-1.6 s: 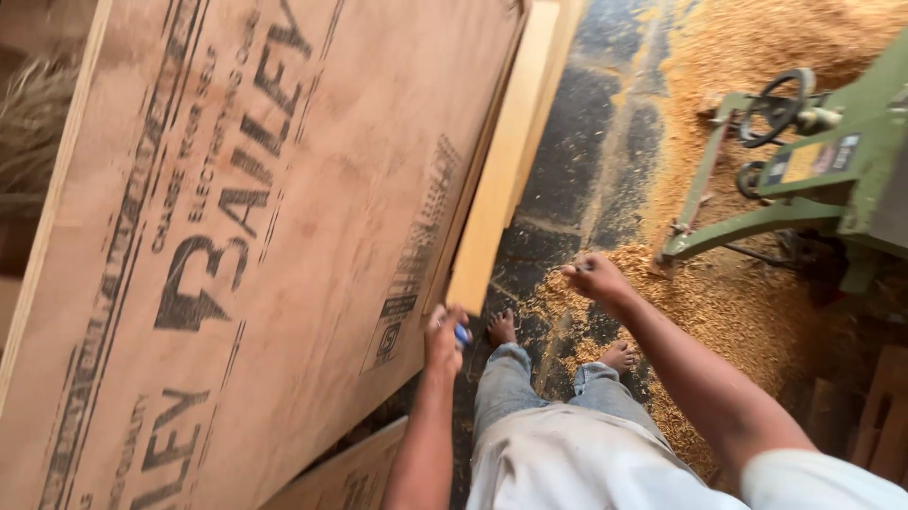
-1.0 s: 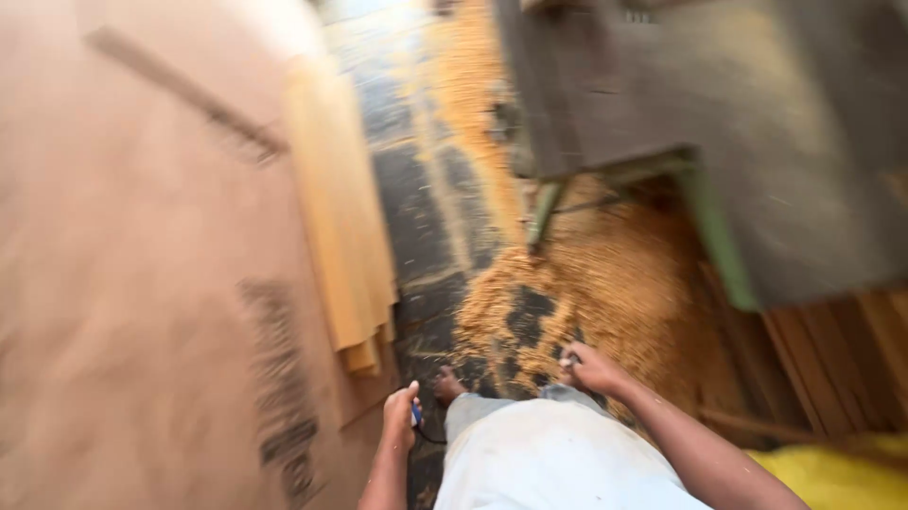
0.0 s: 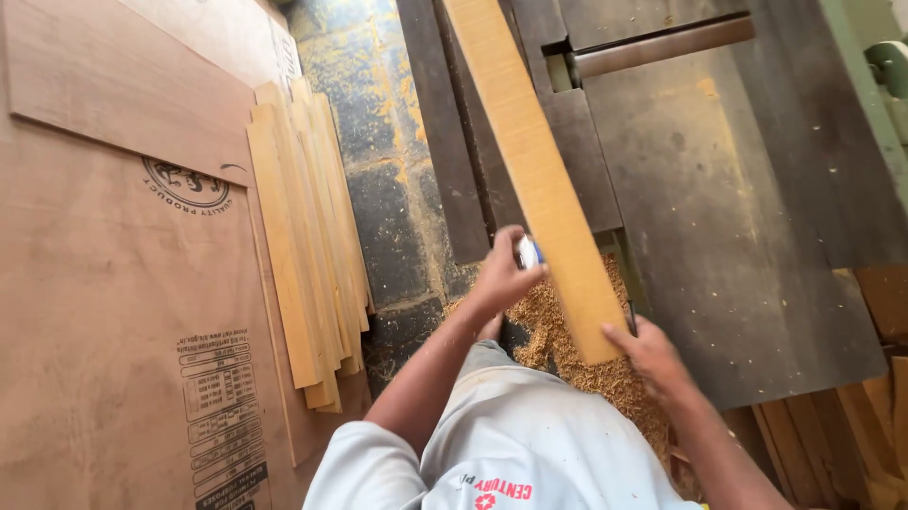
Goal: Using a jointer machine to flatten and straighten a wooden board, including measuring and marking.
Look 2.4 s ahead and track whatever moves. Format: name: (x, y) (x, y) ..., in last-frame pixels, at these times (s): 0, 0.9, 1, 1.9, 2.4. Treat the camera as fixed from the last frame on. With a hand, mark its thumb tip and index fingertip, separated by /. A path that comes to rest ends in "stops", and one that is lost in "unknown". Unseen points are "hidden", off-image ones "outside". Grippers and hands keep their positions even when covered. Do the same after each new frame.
long wooden board: (528, 149) (522, 116) (522, 116) (651, 240) (725, 239)
white and blue tape measure: (529, 252) (471, 169) stops
dark marking pencil: (586, 345) (491, 225) (501, 232) stops
left hand: (534, 264)/(512, 230) (445, 211)/(423, 187) (444, 227)/(422, 204) (638, 363)/(659, 351) (709, 344)/(793, 349)
right hand: (602, 326)/(613, 319) (493, 230)/(505, 213) (528, 250)/(542, 226) (785, 451)/(690, 393) outside/(810, 365)

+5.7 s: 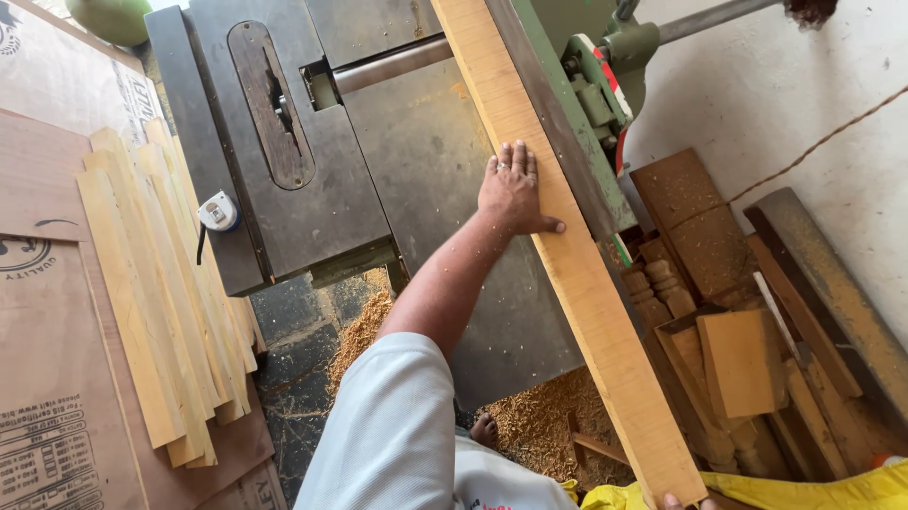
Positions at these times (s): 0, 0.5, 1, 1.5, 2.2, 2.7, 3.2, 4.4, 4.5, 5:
long wooden board: (556, 220) (538, 179) (521, 120) (511, 93) (494, 53) outside outside (307, 14) (298, 27) (322, 135)
left hand: (564, 233)/(526, 148) (539, 168)/(499, 87) (524, 114)/(487, 38) (511, 80)/(476, 6) (483, 15)/outside (429, 11)/outside (265, 117)/(239, 87) (253, 119)/(253, 106) (292, 163)/(280, 129) (361, 302)/(331, 254)

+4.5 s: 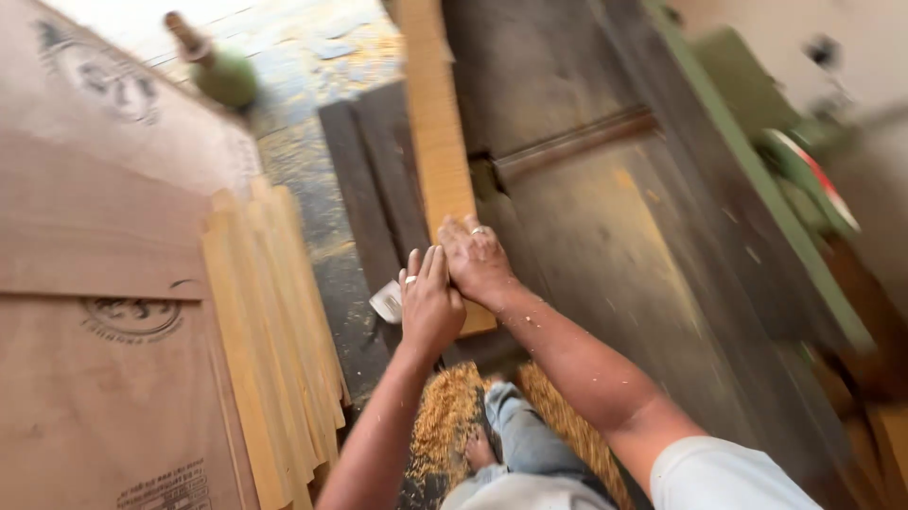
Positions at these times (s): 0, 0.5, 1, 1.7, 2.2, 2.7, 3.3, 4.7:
long wooden board: (437, 135) (493, 275) (458, 374) stops
long-handled wooden sawdust rake: outside outside outside outside outside outside hidden (633, 493)
left hand: (452, 289)/(438, 250) (515, 440)/(486, 387) unknown
right hand: (445, 251)/(444, 228) outside outside outside outside outside (695, 498)/(696, 461) outside/(642, 506)

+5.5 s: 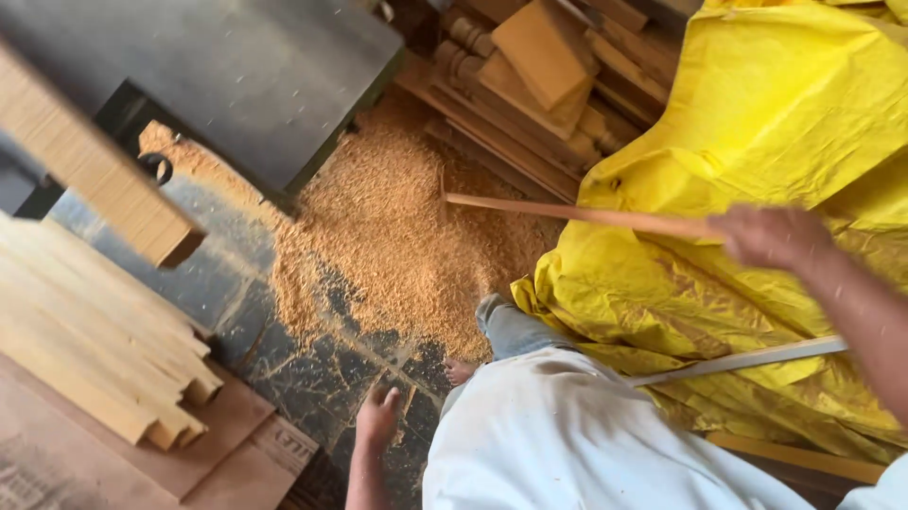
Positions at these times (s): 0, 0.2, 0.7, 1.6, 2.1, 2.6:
long-handled wooden sawdust rake: (596, 217) (614, 168) (625, 192) hidden hidden (458, 158)
left hand: (394, 392)/(382, 390) (393, 397)/(385, 404) (406, 382)/(392, 388) (282, 409)/(281, 417) unknown
right hand: (723, 240)/(704, 234) (720, 147)/(707, 146) (704, 140)/(698, 136) (170, 174)/(147, 131) (90, 1)/outside (391, 176)/(419, 149)

